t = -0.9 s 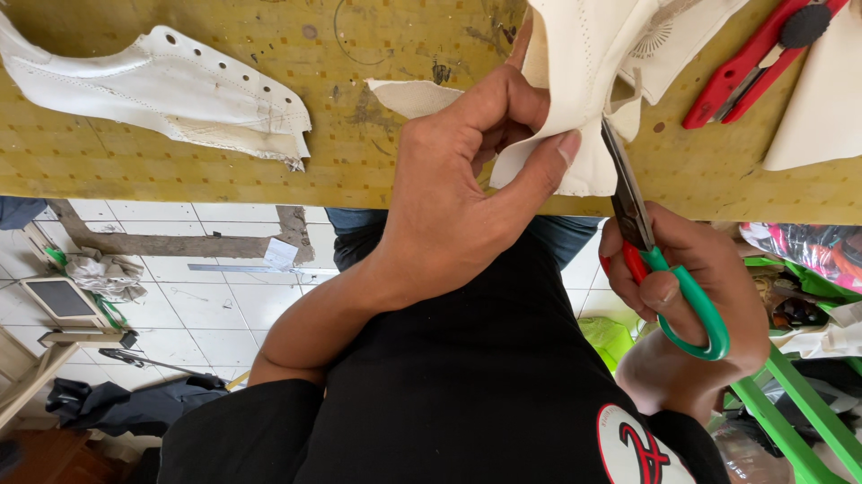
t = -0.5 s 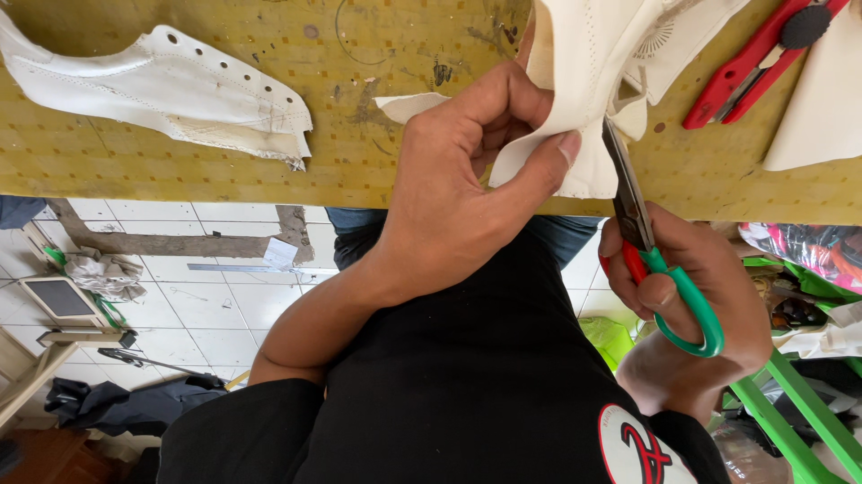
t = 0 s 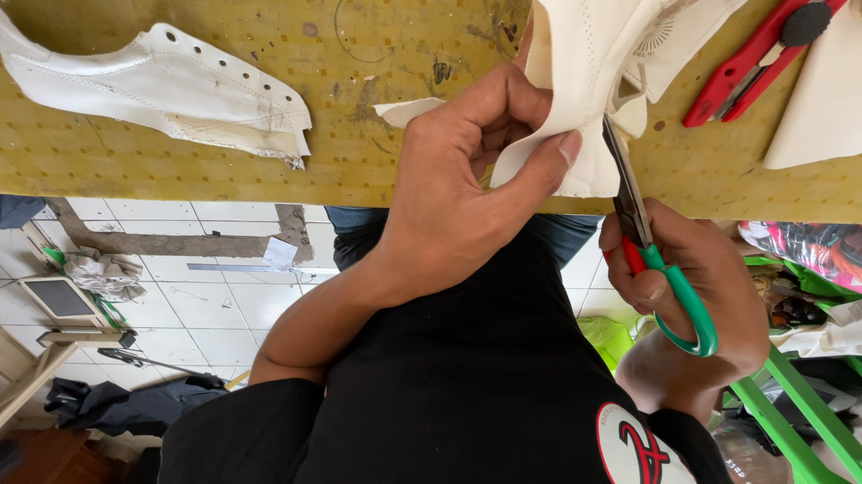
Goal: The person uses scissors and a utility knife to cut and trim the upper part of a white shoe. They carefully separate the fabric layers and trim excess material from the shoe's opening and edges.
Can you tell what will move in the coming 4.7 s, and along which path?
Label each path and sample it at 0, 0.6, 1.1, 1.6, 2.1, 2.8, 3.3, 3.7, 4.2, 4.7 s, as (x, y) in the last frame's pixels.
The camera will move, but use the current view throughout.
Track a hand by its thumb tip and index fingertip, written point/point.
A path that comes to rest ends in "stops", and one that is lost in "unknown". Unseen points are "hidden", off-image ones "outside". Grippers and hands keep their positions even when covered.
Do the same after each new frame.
scissors with green and red handles: (648, 247) (646, 251) (632, 262) (637, 270) (645, 269) (682, 240) (646, 274) (644, 271) (646, 273) (650, 277)
white shoe upper with loose lining: (595, 74) (590, 78) (584, 84) (576, 79) (572, 85) (569, 94) (566, 91) (569, 96) (571, 95) (574, 101)
left hand: (573, 142)/(545, 147) (570, 151)/(547, 151) (553, 159)/(555, 117) (567, 153)/(576, 143) (566, 154)/(559, 178) (556, 163)/(541, 203) (558, 163)/(541, 202) (562, 168)/(538, 208) (564, 170)/(546, 205) (568, 174)/(529, 220)
right hand: (648, 275)/(615, 270) (642, 279)/(612, 273) (629, 289)/(603, 277) (639, 299)/(596, 273) (661, 304)/(603, 272) (675, 273)/(632, 246) (648, 308)/(613, 281) (637, 300)/(607, 272) (630, 295)/(607, 280) (651, 305)/(616, 284)

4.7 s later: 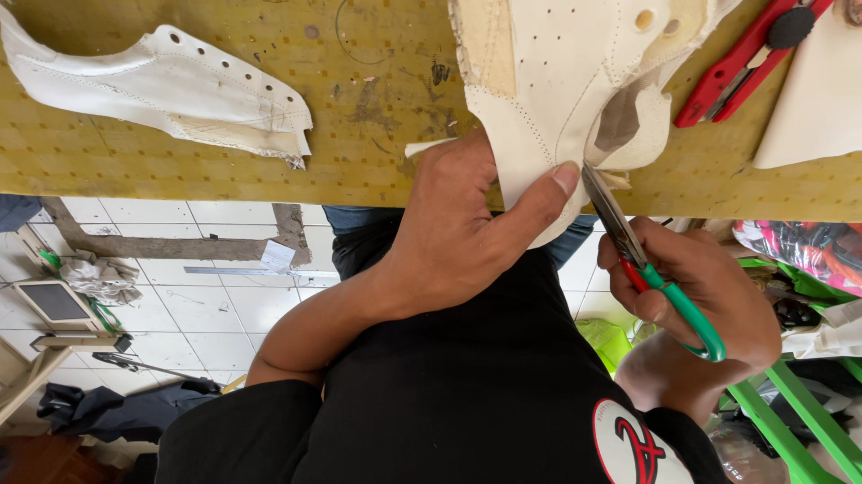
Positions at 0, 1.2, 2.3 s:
white shoe upper with loose lining: (571, 98) (561, 97) (554, 110)
left hand: (565, 169)/(527, 214) (562, 175)/(514, 222) (569, 192)/(509, 234)
right hand: (646, 298)/(612, 280) (665, 313)/(616, 286) (653, 315)/(608, 286)

